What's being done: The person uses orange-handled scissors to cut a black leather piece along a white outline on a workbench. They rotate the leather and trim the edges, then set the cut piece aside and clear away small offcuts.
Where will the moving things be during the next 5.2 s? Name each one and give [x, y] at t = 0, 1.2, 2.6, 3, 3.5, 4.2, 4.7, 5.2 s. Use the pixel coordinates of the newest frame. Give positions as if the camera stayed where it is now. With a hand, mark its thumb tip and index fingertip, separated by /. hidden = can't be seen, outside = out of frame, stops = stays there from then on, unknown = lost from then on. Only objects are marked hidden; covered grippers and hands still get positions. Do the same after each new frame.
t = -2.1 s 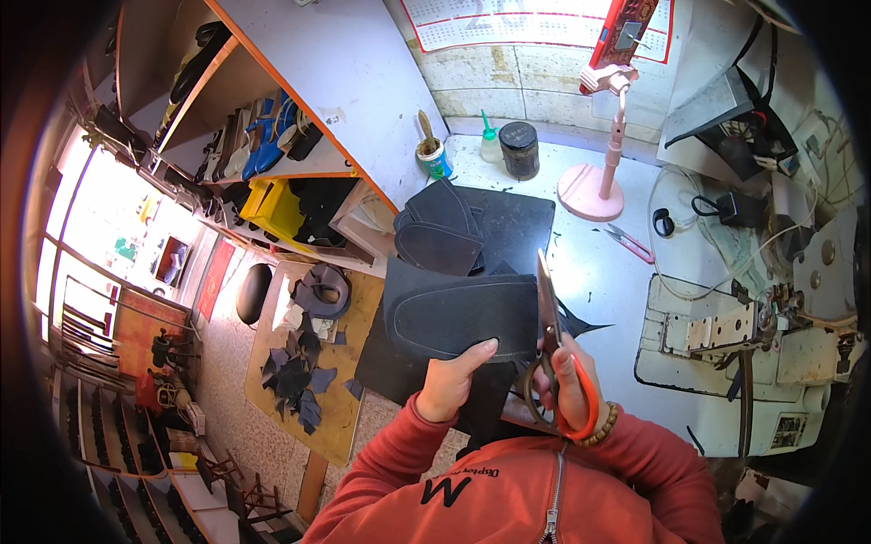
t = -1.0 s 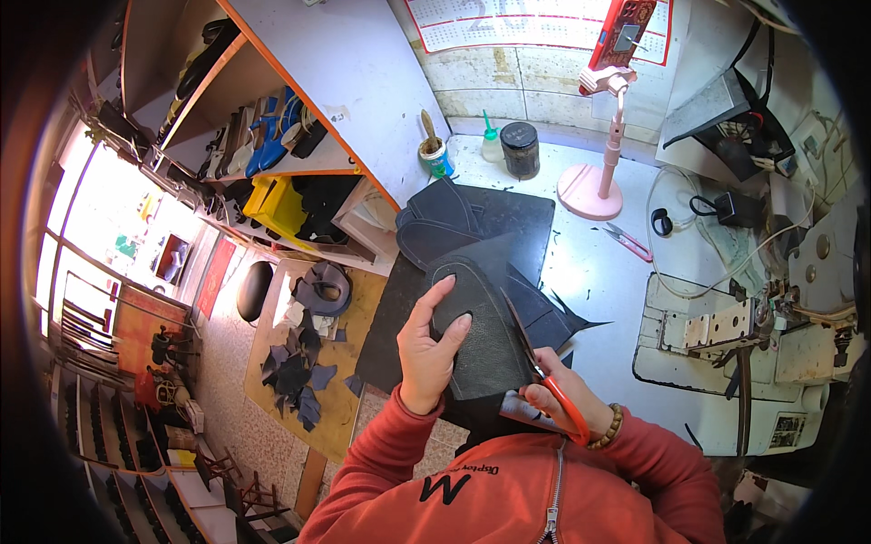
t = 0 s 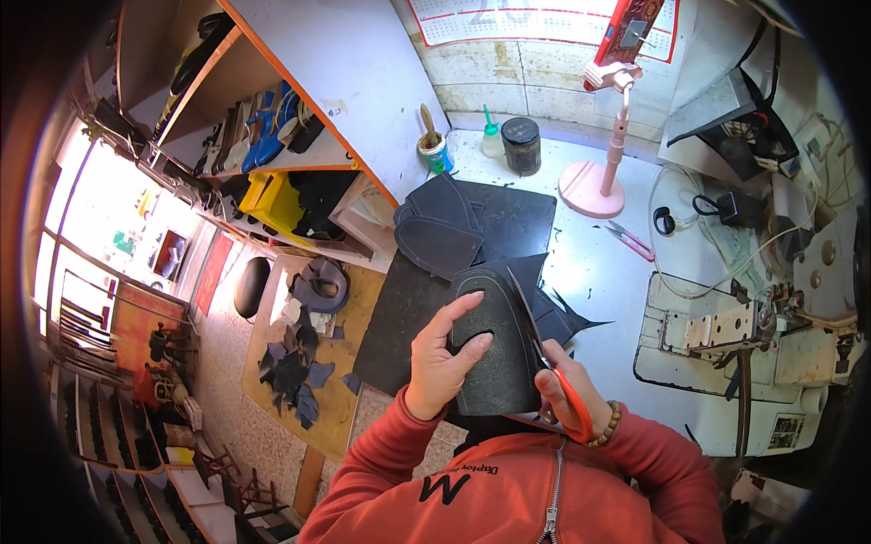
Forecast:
orange-handled scissors: [546, 363] [558, 357] [585, 357] [603, 366] [581, 379] [575, 378] [582, 357] [582, 357]
black leather piece with white outline: [493, 340] [447, 364] [481, 243] stops
black leather piece with white outline: [551, 320] [551, 320] [540, 310] [550, 271] [515, 277] [513, 289] [533, 330] [532, 336]
left hand: [488, 338]/[477, 298] [452, 353]/[472, 315] [521, 323]/[527, 306] [526, 303]/[527, 275] [509, 311]/[480, 261] [507, 324]/[475, 269] [514, 366]/[506, 305] [513, 377]/[508, 315]
right hand: [535, 377]/[529, 359] [555, 377]/[549, 363] [595, 353]/[572, 374] [612, 369]/[583, 367] [582, 407]/[563, 373] [577, 395]/[557, 385] [591, 370]/[561, 354] [589, 367]/[559, 354]

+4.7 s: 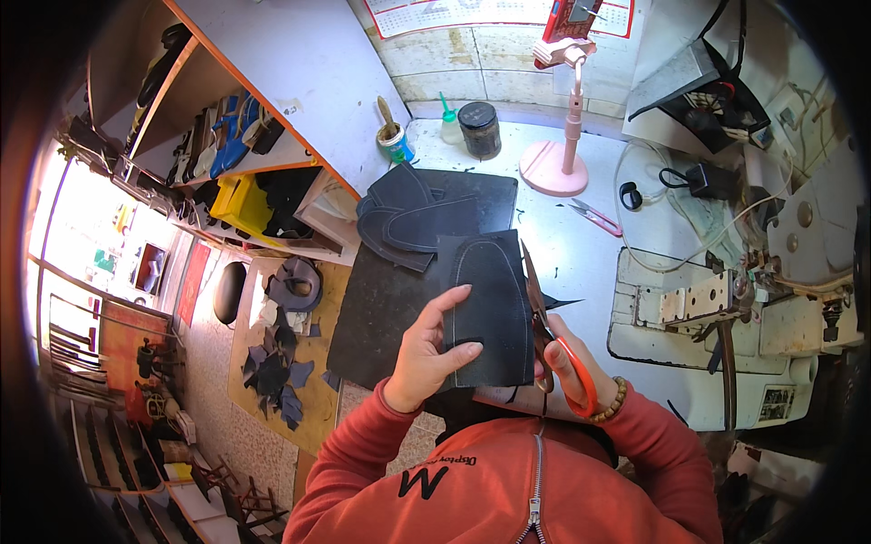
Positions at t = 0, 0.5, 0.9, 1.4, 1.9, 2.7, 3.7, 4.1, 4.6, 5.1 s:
orange-handled scissors: [547, 336] [547, 336] [551, 349] [554, 346] [580, 289] [518, 355] [517, 360] [522, 362] [525, 351] [527, 348]
black leather piece with white outline: [487, 310] [487, 316] [465, 325] [455, 345] [480, 289] [423, 291] [425, 287] [428, 294] [450, 309] [465, 327]
left hand: [478, 349]/[466, 288] [478, 361]/[469, 298] [448, 368]/[452, 308] [432, 388]/[457, 335] [479, 352]/[480, 301] [457, 308]/[455, 294] [455, 324]/[448, 289] [460, 333]/[458, 300] [477, 352]/[483, 323] [484, 367]/[493, 338]
right hand: [555, 348]/[527, 334] [552, 346]/[526, 334] [553, 362]/[534, 352] [550, 357]/[540, 351] [535, 305]/[549, 271] [513, 374]/[499, 348] [523, 382]/[508, 364] [521, 379]/[508, 365] [525, 373]/[509, 343] [530, 365]/[509, 351]

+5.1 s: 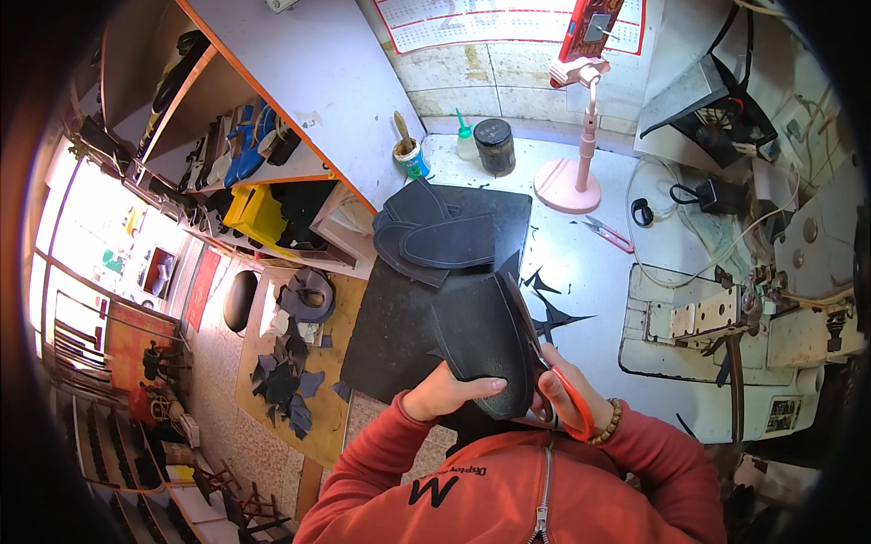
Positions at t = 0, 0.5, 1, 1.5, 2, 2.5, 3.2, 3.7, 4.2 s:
orange-handled scissors: [542, 363] [543, 366] [563, 307] [559, 306] [513, 381] [513, 377] [512, 375] [515, 373] [520, 365]
black leather piece with white outline: [483, 343] [485, 344] [494, 383] [454, 326] [411, 315] [415, 317] [418, 318] [421, 316] [435, 319]
left hand: [499, 381]/[508, 354] [499, 387]/[509, 359] [477, 410]/[500, 386] [489, 348]/[495, 321] [439, 322]/[441, 301] [449, 320]/[452, 308] [452, 320]/[456, 310] [456, 319]/[460, 309] [470, 328]/[474, 317]
right hand: [545, 380]/[523, 366] [544, 373]/[526, 372] [540, 339]/[537, 308] [518, 336]/[529, 301] [504, 409]/[494, 374] [506, 401]/[497, 377] [515, 391]/[495, 385] [514, 389]/[498, 385] [523, 382]/[497, 367]

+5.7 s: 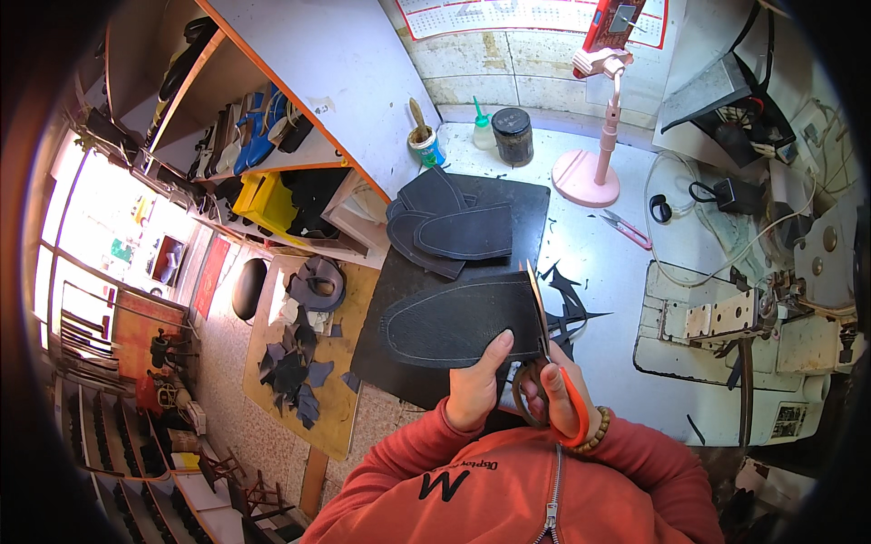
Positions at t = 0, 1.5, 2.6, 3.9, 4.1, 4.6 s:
orange-handled scissors: [547, 356] [658, 404] [762, 382] [762, 364] stops
black leather piece with white outline: [463, 322] [449, 213] stops
black leather offcuts: [568, 313] [551, 356] [564, 343] [595, 302] [597, 318] [585, 298]
left hand: [502, 333]/[504, 323] [575, 318]/[554, 274] [546, 345]/[550, 337] [652, 383]/[644, 373] [628, 270]/[613, 237] [630, 335]/[612, 287]
right hand: [552, 367]/[521, 360] [683, 406]/[634, 405] [748, 392]/[760, 382] [654, 400]/[665, 378] [674, 402]/[677, 395] [672, 410]/[675, 404]

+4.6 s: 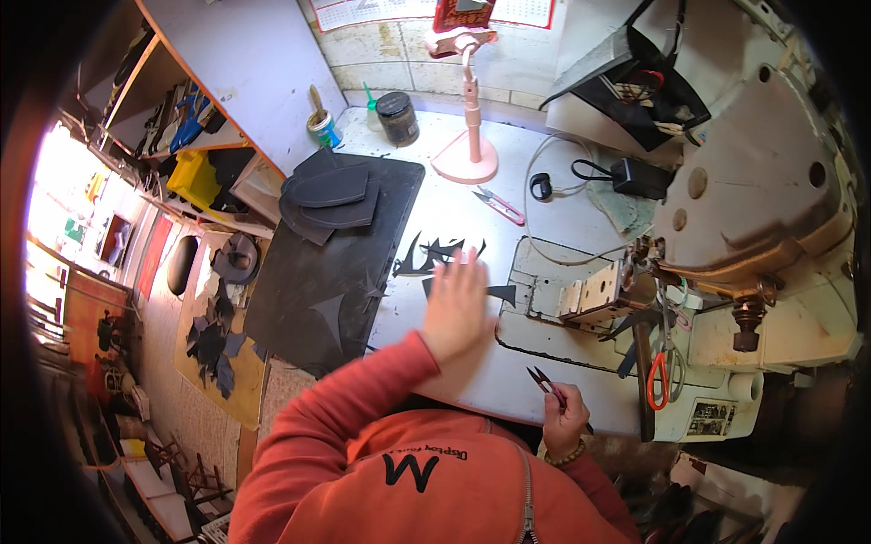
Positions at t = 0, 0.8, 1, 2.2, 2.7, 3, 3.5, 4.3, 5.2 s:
black leather offcuts: [446, 269] [381, 321] [372, 364] hidden hidden hidden hidden hidden hidden
small glue can with brush: [325, 131] [325, 131] [325, 131] [325, 131] [325, 131] [325, 131] [325, 131] [348, 104] [346, 101]
left hand: [501, 311]/[481, 261] [418, 355]/[405, 320] [387, 402]/[385, 371] [349, 413]/[343, 374] [442, 330]/[422, 286] [385, 427]/[362, 402] [340, 219]/[327, 215] [361, 135]/[350, 130] [368, 116]/[367, 120]

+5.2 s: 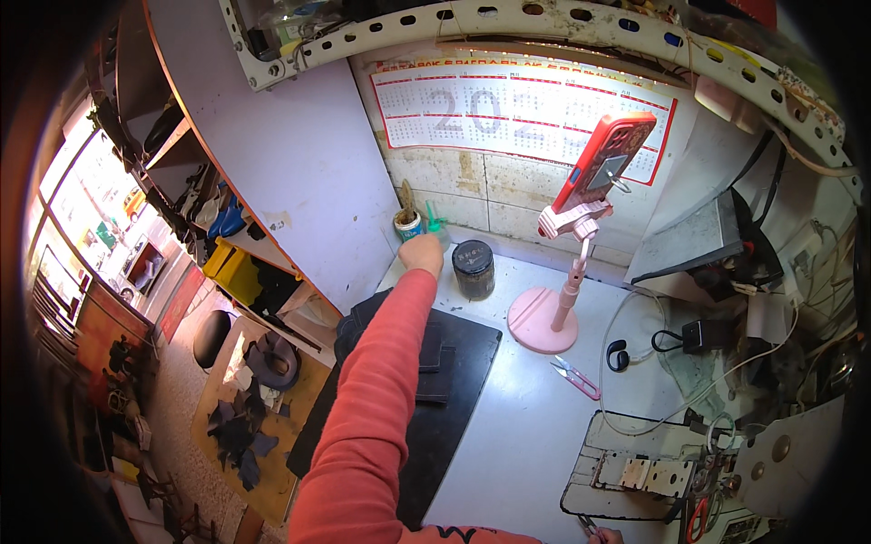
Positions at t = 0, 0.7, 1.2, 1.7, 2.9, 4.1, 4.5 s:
dark-bladed thread snips: [591, 528] [591, 529] [590, 531] [588, 530] [592, 527] [547, 489] [547, 489]
black cutting mat: [429, 415] [429, 415] [429, 415] [429, 415] [429, 415] [397, 419] [400, 404]
dark jar with black lid: [474, 269] [469, 244] stops
left hand: [431, 248]/[430, 251] [478, 280]/[487, 253] [392, 284]/[392, 280] [473, 304]/[475, 305] [306, 422]/[301, 424] [297, 463]/[300, 452] [299, 440]/[298, 429]
right hand: [589, 536]/[596, 532] [588, 537]/[594, 531] [587, 537]/[593, 533] [586, 537]/[591, 531] [597, 529]/[601, 525] [431, 454]/[467, 425] [426, 429]/[462, 401]

